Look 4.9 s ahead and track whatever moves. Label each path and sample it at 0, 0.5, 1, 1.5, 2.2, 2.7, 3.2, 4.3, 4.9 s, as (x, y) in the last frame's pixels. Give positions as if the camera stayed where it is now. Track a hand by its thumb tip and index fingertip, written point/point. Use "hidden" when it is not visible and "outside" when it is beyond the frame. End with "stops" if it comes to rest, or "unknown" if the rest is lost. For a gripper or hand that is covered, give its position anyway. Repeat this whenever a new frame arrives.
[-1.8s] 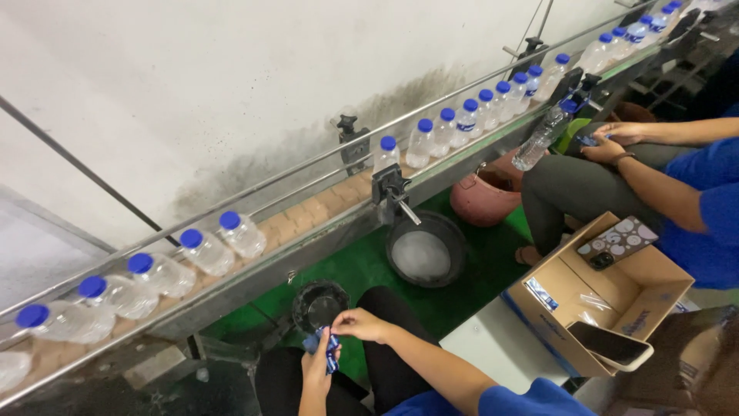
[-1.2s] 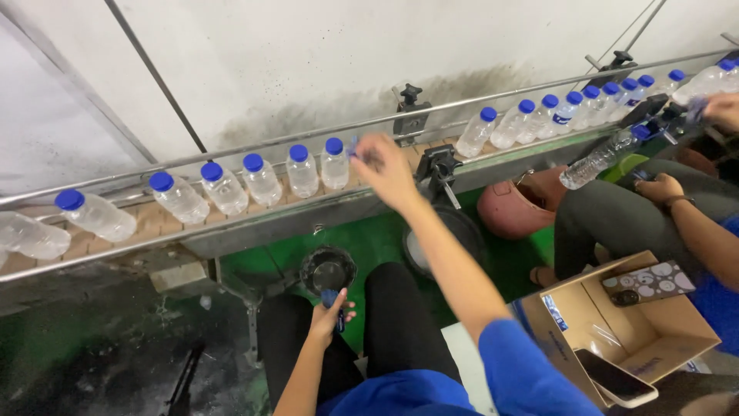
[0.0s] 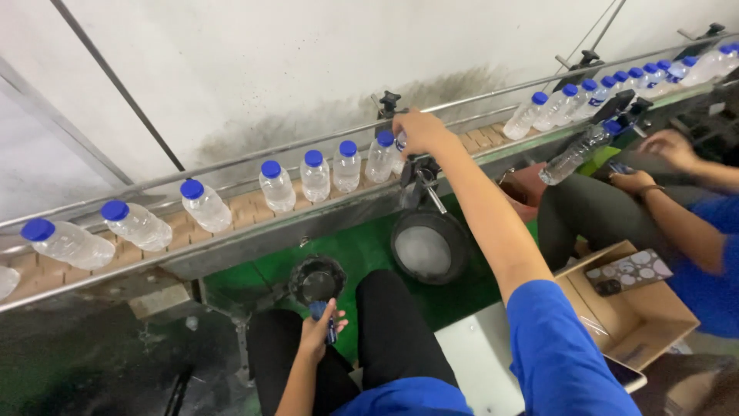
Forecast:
blue label sleeve: (401, 141) (427, 132) (474, 154) (474, 154) (474, 154) (474, 154) (474, 154) hidden hidden
blue label sleeve: hidden hidden hidden (321, 240) (356, 165) (390, 162) (455, 155) stops
blue label sleeve: hidden hidden hidden hidden hidden hidden hidden (261, 230) (273, 177)
right hand: (402, 160)/(394, 134) (424, 143)/(418, 112) (333, 316)/(338, 302) (343, 221)/(344, 218) (378, 164)/(374, 144) (365, 164)/(359, 148) (330, 302)/(329, 298) (291, 212)/(298, 204) (309, 173)/(308, 153)

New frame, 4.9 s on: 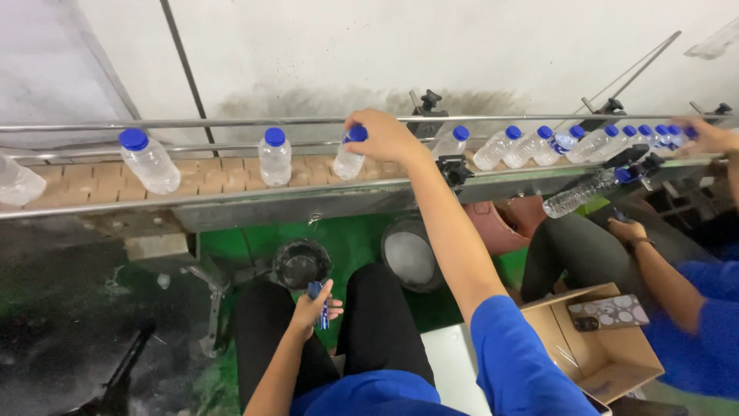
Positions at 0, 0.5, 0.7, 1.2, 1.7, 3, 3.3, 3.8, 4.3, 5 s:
blue label sleeve: (350, 136) (395, 147) (419, 143) (611, 127) stops
blue label sleeve: hidden hidden hidden hidden hidden (338, 285) (355, 224) (352, 126) (391, 133) (636, 119)
left hand: (332, 278)/(332, 296) (338, 287)/(333, 298) (335, 290)/(328, 299) (336, 302)/(312, 287) (340, 310)/(315, 282) (318, 287)/(316, 288) (319, 285)/(318, 292) (330, 285)/(325, 291) (330, 292)/(330, 291) (322, 278)/(323, 284)
right hand: (345, 151)/(347, 131) (382, 167)/(375, 140) (391, 159)/(396, 121) (311, 277)/(308, 280) (309, 298)/(311, 282) (327, 281)/(329, 282) (335, 232)/(339, 229) (331, 152)/(334, 129) (367, 168)/(362, 129) (322, 284)/(322, 284)

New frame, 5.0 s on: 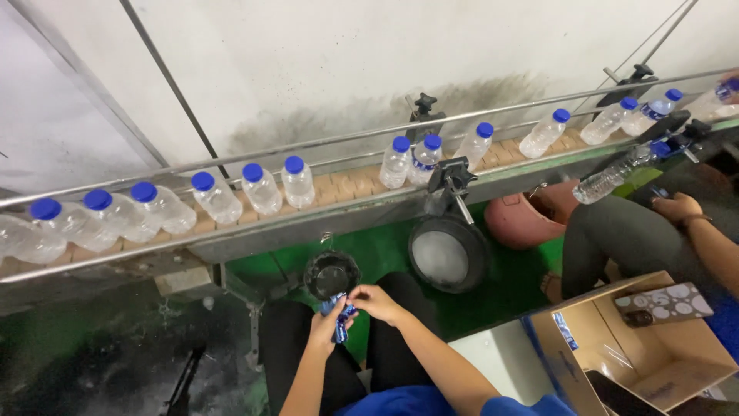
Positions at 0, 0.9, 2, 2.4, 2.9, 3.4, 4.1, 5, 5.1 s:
blue label sleeve: hidden (280, 196) (620, 152) stops
blue label sleeve: hidden hidden hidden (347, 299) (332, 195) (338, 188) (487, 168) stops
blue label sleeve: hidden hidden hidden hidden hidden hidden hidden (336, 215) (328, 186)
left hand: (346, 297)/(349, 301) (356, 303)/(354, 310) (348, 305)/(346, 308) (341, 299)/(343, 303) (349, 300)/(350, 309) (352, 301)/(352, 305) (352, 314)/(352, 315) (357, 305)/(361, 315) (357, 305)/(361, 315)
right hand: (346, 302)/(346, 302) (297, 177)/(299, 164) (348, 300)/(347, 296) (350, 298)/(348, 301) (333, 190)/(337, 188) (351, 187)/(341, 163) (348, 309)/(347, 299) (330, 205)/(332, 195) (319, 179)/(324, 177)

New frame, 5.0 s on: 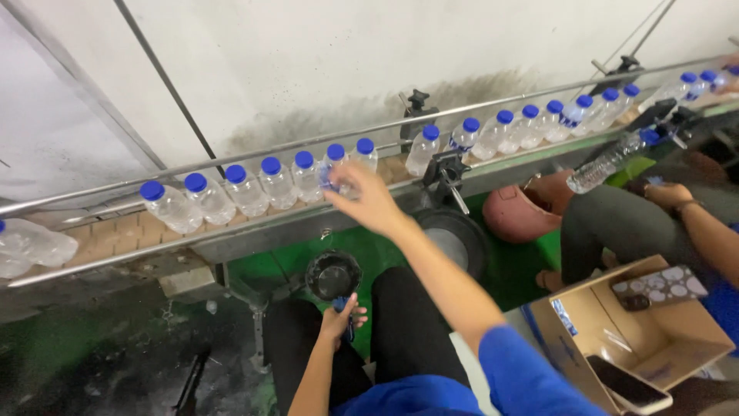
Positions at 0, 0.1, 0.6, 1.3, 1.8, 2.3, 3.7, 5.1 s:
blue label sleeve: (329, 179) (321, 158) (339, 150) (402, 149) (457, 126) stops
blue label sleeve: hidden hidden hidden hidden hidden (370, 243) (631, 111) (631, 111)
left hand: (357, 295)/(361, 305) (357, 294)/(361, 305) (357, 295)/(362, 304) (357, 305)/(356, 303) (359, 300)/(357, 303) (352, 298)/(351, 304) (350, 295)/(352, 302) (350, 310)/(348, 302)
right hand: (327, 194)/(329, 184) (315, 170)/(320, 167) (347, 164)/(341, 146) (400, 167)/(390, 147) (355, 302)/(360, 283) (366, 255)/(368, 252) (355, 302)/(355, 291) (339, 188)/(328, 158)

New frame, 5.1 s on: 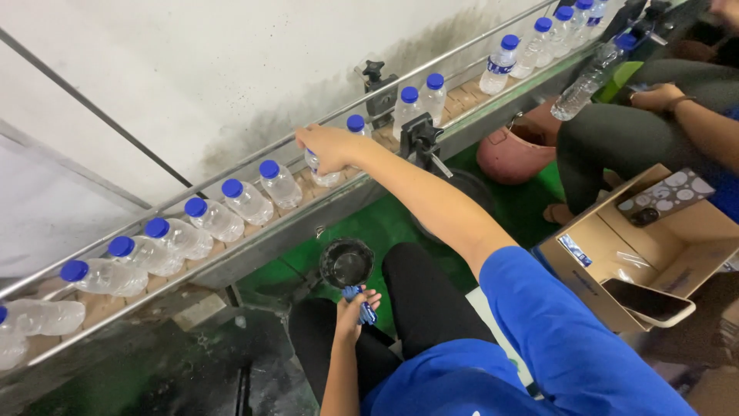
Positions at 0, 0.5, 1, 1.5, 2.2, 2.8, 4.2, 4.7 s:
blue label sleeve: (313, 162) (388, 132) stops
blue label sleeve: hidden hidden (363, 277) (339, 209) (348, 148) (483, 69) stops
blue label sleeve: hidden hidden hidden hidden hidden hidden (322, 135) (354, 120)
left hand: (369, 294)/(366, 286) (368, 284)/(369, 288) (359, 279)/(364, 283) (355, 278)/(363, 282) (361, 282)/(363, 282) (371, 287)/(371, 286) stops
right hand: (322, 180)/(303, 153) (353, 255)/(349, 237) (362, 276)/(364, 276) (342, 200)/(339, 186) (363, 150)/(333, 126) (372, 281)/(369, 267) (336, 150)/(324, 137) (356, 158)/(350, 128)

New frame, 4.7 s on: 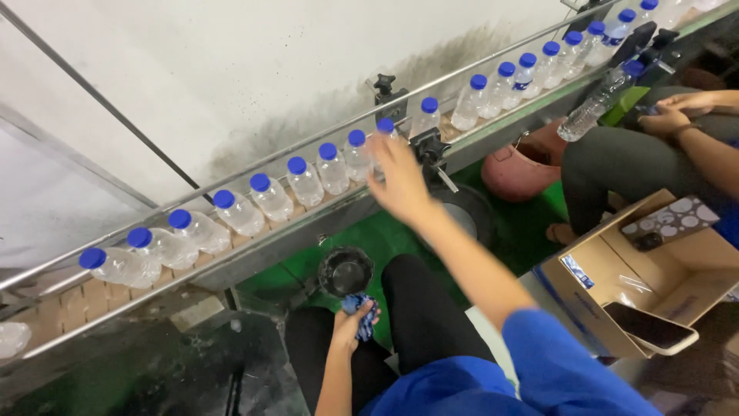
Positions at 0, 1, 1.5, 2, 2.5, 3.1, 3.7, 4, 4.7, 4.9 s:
blue label sleeve: (383, 135) (515, 91) (515, 91) (515, 91) (515, 91) (515, 91) hidden hidden hidden hidden
blue label sleeve: hidden (344, 144) (373, 148) (419, 130) stops
blue label sleeve: hidden hidden hidden hidden (355, 286) (396, 129) (422, 107) (434, 97) (461, 108) (467, 107)
left hand: (373, 302)/(372, 303) (366, 296)/(366, 298) (366, 297)/(365, 300) (358, 294)/(360, 300) (356, 294)/(365, 300) (356, 290)/(362, 301) (357, 294)/(365, 303) (356, 295)/(364, 304) (357, 302)/(358, 300) (363, 304)/(362, 298)
right hand: (369, 168)/(366, 139) (342, 154)/(347, 153) (380, 162)/(366, 135) (351, 301)/(351, 269) (356, 284)/(354, 282) (383, 135)/(390, 132) (409, 113)/(424, 110) (420, 104)/(432, 103) (467, 121)/(461, 87) (456, 104)/(462, 59)

